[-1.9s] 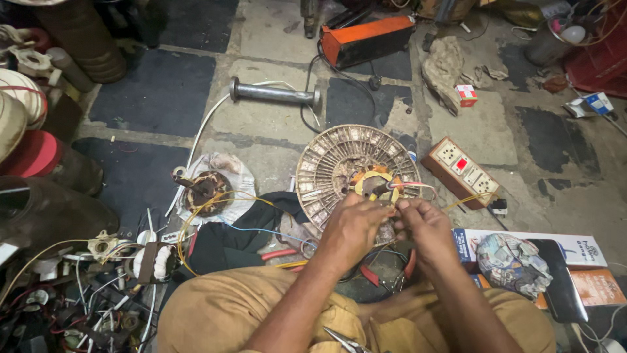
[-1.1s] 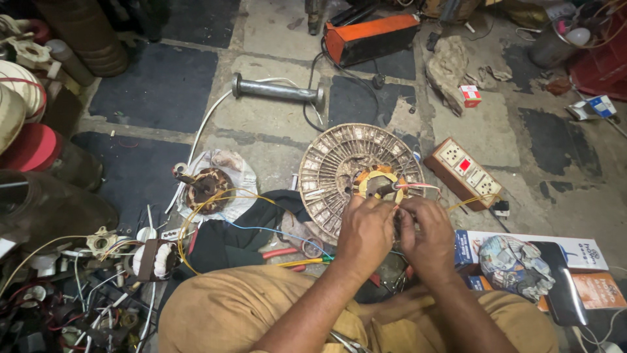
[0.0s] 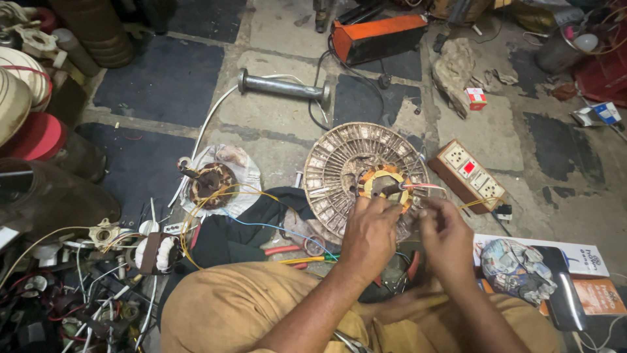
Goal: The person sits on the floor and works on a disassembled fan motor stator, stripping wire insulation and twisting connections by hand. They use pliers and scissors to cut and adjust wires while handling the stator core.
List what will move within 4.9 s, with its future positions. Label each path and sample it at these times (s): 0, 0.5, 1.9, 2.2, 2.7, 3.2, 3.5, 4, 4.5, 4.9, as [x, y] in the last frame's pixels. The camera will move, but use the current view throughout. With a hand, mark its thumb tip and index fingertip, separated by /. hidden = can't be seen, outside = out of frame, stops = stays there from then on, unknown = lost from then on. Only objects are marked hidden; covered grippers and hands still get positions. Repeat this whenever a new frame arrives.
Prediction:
right hand: [424, 215]/[425, 203] [410, 217]/[410, 215] [410, 221]/[414, 210] [412, 209]/[409, 209] [411, 222]/[413, 215] [415, 226]/[416, 206] [410, 216]/[414, 212] [410, 226]/[413, 214] [419, 219]/[418, 215] [412, 212]/[410, 215]

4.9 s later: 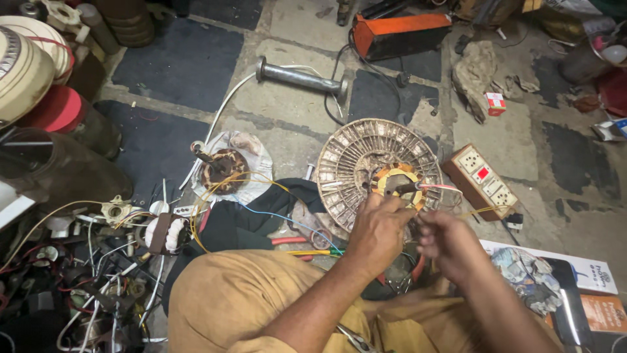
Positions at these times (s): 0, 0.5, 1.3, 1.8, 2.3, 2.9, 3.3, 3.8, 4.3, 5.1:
left hand: [400, 221]/[415, 210] [399, 224]/[414, 213] [394, 228]/[413, 213] [393, 223]/[412, 211] [393, 208]/[399, 202] [389, 208]/[399, 201] [393, 205]/[398, 198] [388, 207]/[400, 199] [367, 189]/[370, 182] [396, 206]/[395, 197]
right hand: [424, 214]/[421, 218] [422, 218]/[422, 224] [424, 223]/[419, 223] [415, 217]/[415, 195] [407, 211]/[405, 202] [409, 214]/[403, 208] [411, 209]/[405, 202] [405, 213]/[403, 208] [407, 208]/[408, 207] [408, 203]/[408, 195]

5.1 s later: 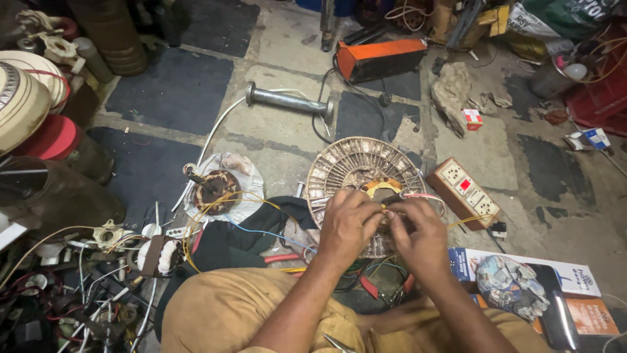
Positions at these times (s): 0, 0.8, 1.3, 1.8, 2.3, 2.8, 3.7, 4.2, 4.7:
left hand: [381, 218]/[379, 209] [388, 220]/[385, 215] [388, 217]/[388, 212] [379, 214]/[385, 208] [383, 219]/[388, 211] [381, 218]/[384, 211] [382, 222]/[384, 215] [383, 222]/[389, 217] [386, 223]/[390, 217]
right hand: [392, 215]/[393, 207] [398, 220]/[397, 211] [410, 220]/[403, 211] [398, 223]/[396, 212] [396, 224]/[397, 216] [393, 234]/[396, 228] [392, 225]/[392, 219] [393, 224]/[393, 213] [393, 225]/[391, 220]

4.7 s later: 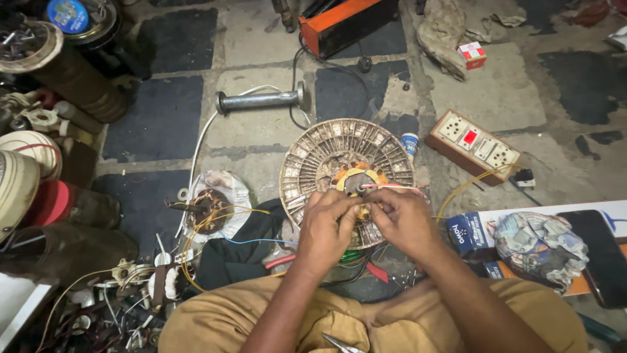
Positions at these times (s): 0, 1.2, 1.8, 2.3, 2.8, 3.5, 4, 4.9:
left hand: [356, 210]/[359, 202] [353, 211]/[358, 201] [348, 209]/[353, 200] [300, 221]/[304, 212] [324, 236]/[322, 211] [327, 227]/[330, 219] [321, 214]/[319, 208] [318, 217]/[319, 210]
right hand: [371, 207]/[368, 201] [376, 207]/[373, 199] [374, 210]/[370, 198] [368, 214]/[370, 208] [368, 213]/[372, 209] [359, 213]/[367, 207] [367, 213]/[372, 216] [380, 209]/[382, 207]

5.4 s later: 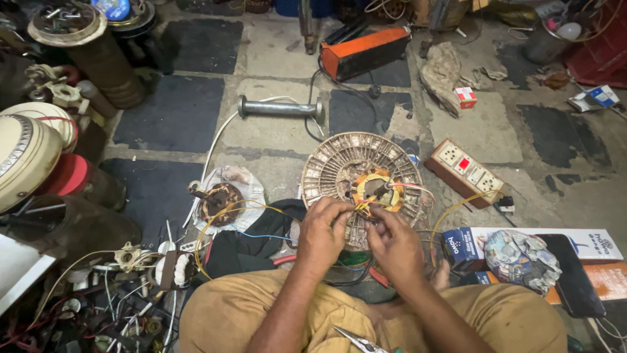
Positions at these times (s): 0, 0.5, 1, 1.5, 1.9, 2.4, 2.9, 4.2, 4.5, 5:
left hand: [347, 214]/[350, 207] [348, 210]/[346, 204] [354, 206]/[354, 199] [356, 217]/[359, 203] [349, 211]/[354, 201] [355, 211]/[351, 198] [358, 214]/[374, 203] [372, 221]/[376, 209] [372, 215]/[375, 203] [373, 211]/[373, 205]
right hand: [369, 227]/[373, 209] [368, 225]/[369, 219] [361, 228]/[363, 210] [363, 223]/[362, 214] [375, 226]/[377, 219] [383, 227]/[384, 223] [388, 220]/[390, 220] [386, 219]/[388, 218] [410, 220]/[413, 219] [384, 210]/[381, 210]

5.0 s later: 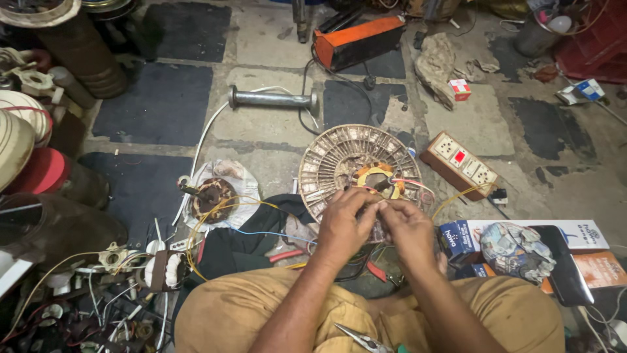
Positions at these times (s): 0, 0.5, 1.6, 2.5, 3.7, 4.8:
right hand: [383, 205]/[381, 205] [390, 212]/[392, 204] [395, 202]/[392, 203] [397, 204]/[397, 203] [394, 213]/[398, 203] [391, 217]/[397, 201]

